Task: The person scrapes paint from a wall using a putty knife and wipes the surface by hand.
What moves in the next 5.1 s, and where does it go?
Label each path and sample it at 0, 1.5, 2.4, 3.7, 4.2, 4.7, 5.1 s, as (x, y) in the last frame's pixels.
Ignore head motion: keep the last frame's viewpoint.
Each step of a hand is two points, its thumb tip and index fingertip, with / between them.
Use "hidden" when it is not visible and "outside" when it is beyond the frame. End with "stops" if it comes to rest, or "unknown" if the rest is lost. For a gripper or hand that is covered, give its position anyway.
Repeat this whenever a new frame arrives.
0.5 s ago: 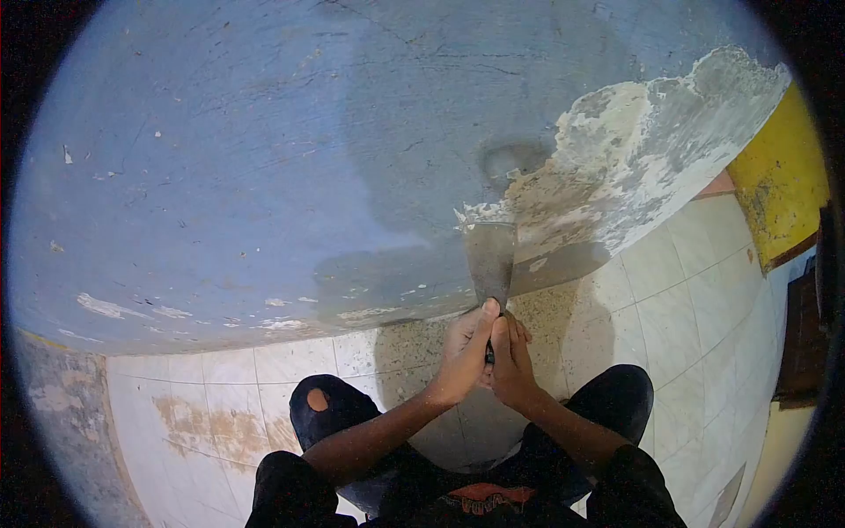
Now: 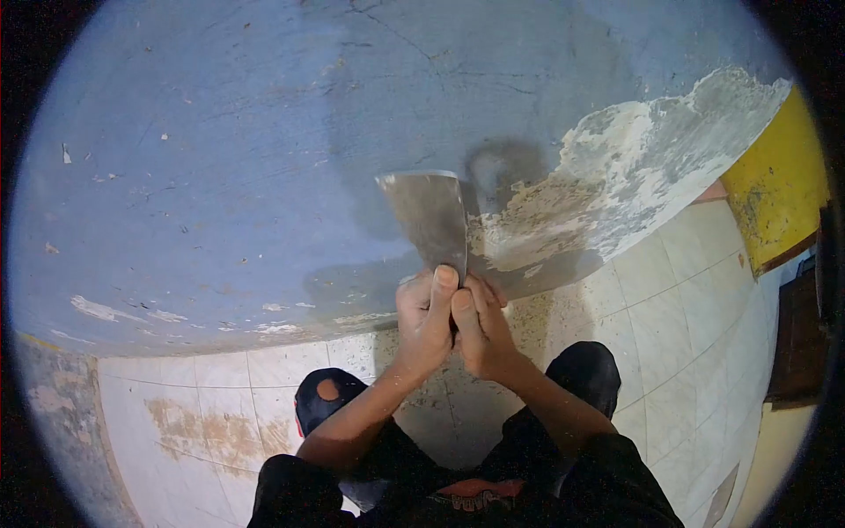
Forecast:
putty knife with black handle: (445, 261) (495, 286) (500, 296) (494, 290) (475, 268) (510, 304) (506, 299)
left hand: (445, 269)/(475, 300) (491, 296)/(516, 339) (497, 306)/(518, 347) (490, 299)/(522, 338) (468, 273)/(493, 326) (506, 311)/(528, 354) (503, 306)/(522, 343)
right hand: (458, 300)/(445, 265) (506, 326)/(490, 331) (510, 334)/(496, 316) (504, 328)/(492, 332) (481, 310)/(468, 323) (519, 336)/(503, 332) (512, 330)/(497, 328)

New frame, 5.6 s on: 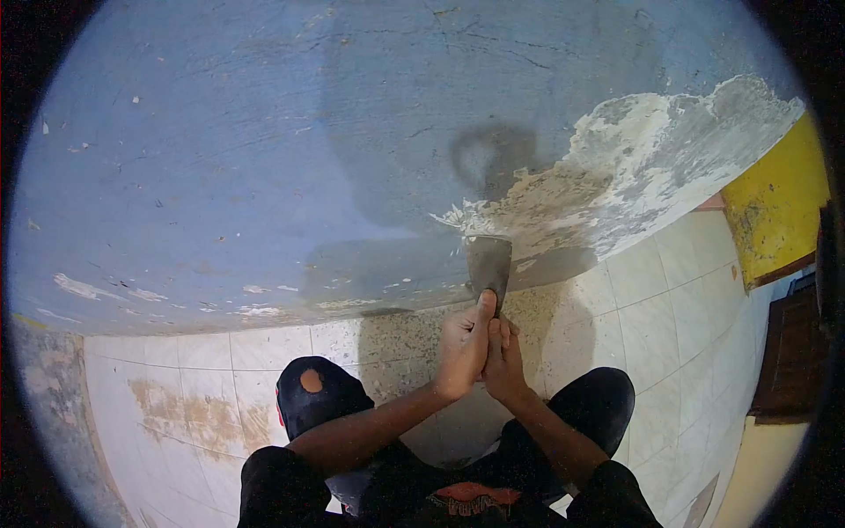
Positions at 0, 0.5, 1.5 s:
putty knife with black handle: (488, 290) (430, 257) (713, 289)
left hand: (486, 295)/(500, 338) (433, 265)/(439, 283) (610, 308)/(606, 300)
right hand: (489, 322)/(477, 328) (434, 291)/(422, 277) (728, 292)/(702, 291)

